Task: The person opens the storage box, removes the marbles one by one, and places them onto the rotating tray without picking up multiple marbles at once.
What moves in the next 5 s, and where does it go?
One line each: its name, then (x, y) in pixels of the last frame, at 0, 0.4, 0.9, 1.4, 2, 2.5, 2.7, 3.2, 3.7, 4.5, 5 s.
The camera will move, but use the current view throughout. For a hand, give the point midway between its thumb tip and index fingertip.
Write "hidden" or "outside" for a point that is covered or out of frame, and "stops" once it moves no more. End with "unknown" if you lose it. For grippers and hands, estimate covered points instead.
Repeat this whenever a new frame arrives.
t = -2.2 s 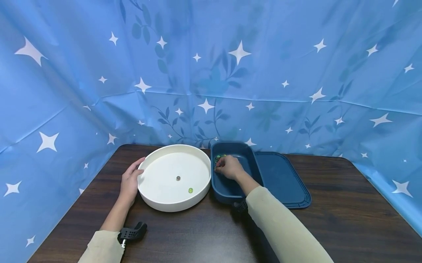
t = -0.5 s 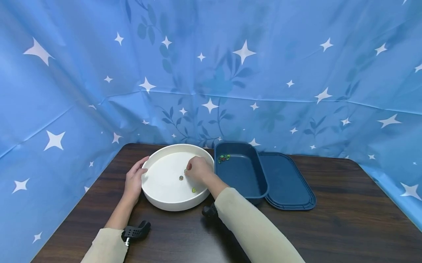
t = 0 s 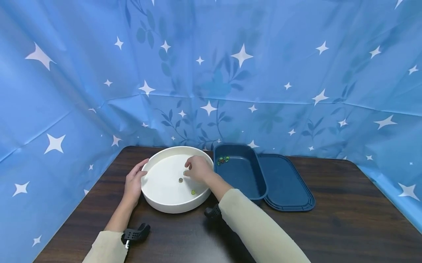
clear blue-green marble: (185, 173) (177, 167) stops
red glass marble: (222, 161) hidden hidden hidden hidden hidden hidden (223, 158) (215, 150) (184, 170) (184, 176)
right hand: (188, 171) (198, 154) (223, 147) (227, 157) (226, 160) (226, 161) (226, 162) (227, 158) (218, 150) (188, 171) (188, 177)

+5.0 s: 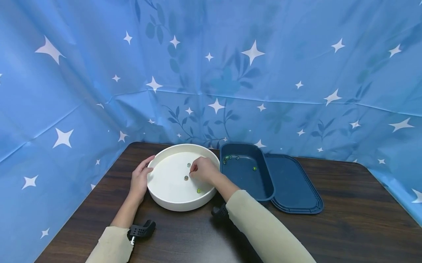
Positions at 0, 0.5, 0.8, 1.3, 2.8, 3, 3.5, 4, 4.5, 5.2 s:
yellow-green glass marble: (255, 168) (255, 168) hidden hidden (232, 162) (231, 160) (222, 147) (202, 155) (182, 172) (183, 173)
right hand: (194, 176) (199, 161) (220, 150) (251, 160) (236, 163) (235, 162) (224, 149) (205, 158) (185, 175) (186, 177)

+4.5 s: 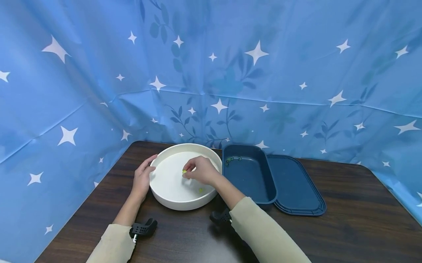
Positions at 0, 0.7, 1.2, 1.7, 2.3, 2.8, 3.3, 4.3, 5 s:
clear pale green marble: hidden hidden hidden hidden hidden hidden hidden (210, 148) (187, 166)
right hand: (187, 175) (188, 176) (186, 176) (201, 157) (240, 148) (243, 156) (243, 159) (212, 150) (189, 168)

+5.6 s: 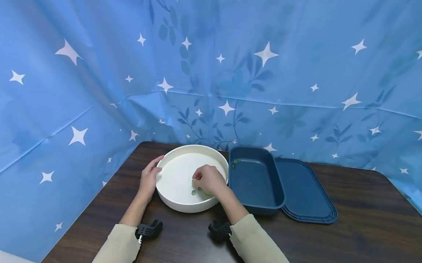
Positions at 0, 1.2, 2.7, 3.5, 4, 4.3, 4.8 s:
clear bluish marble: hidden hidden (240, 165) (231, 157) (212, 164) (202, 168) (199, 175)
right hand: (196, 183) (222, 154) (243, 165) (234, 158) (216, 166) (205, 170) (203, 177)

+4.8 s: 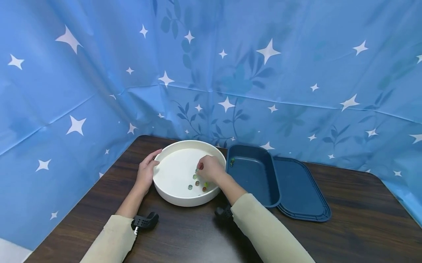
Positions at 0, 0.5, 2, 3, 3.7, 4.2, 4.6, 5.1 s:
clear bluish marble: (197, 171) (198, 171) (206, 168) stops
clear green marble: hidden hidden (232, 164) (236, 161) (223, 158) (196, 168) (186, 170) (186, 173)
right hand: (201, 172) (200, 173) (236, 165) (238, 161) (225, 161) (199, 171) (189, 172) (189, 173)

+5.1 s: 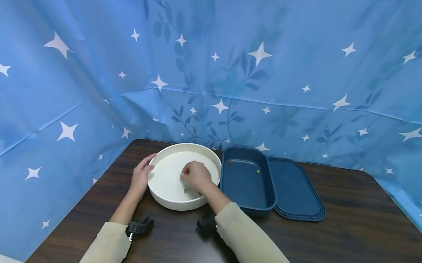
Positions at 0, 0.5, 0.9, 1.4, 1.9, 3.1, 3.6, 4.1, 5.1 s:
reddish-brown glass marble: (229, 162) (229, 162) (229, 162) (229, 162) (229, 162) (228, 165) (226, 154) (211, 157) (190, 169)
right hand: (185, 176) (185, 178) (190, 167) (225, 156) (234, 161) (232, 165) (230, 157) (212, 159) (191, 171)

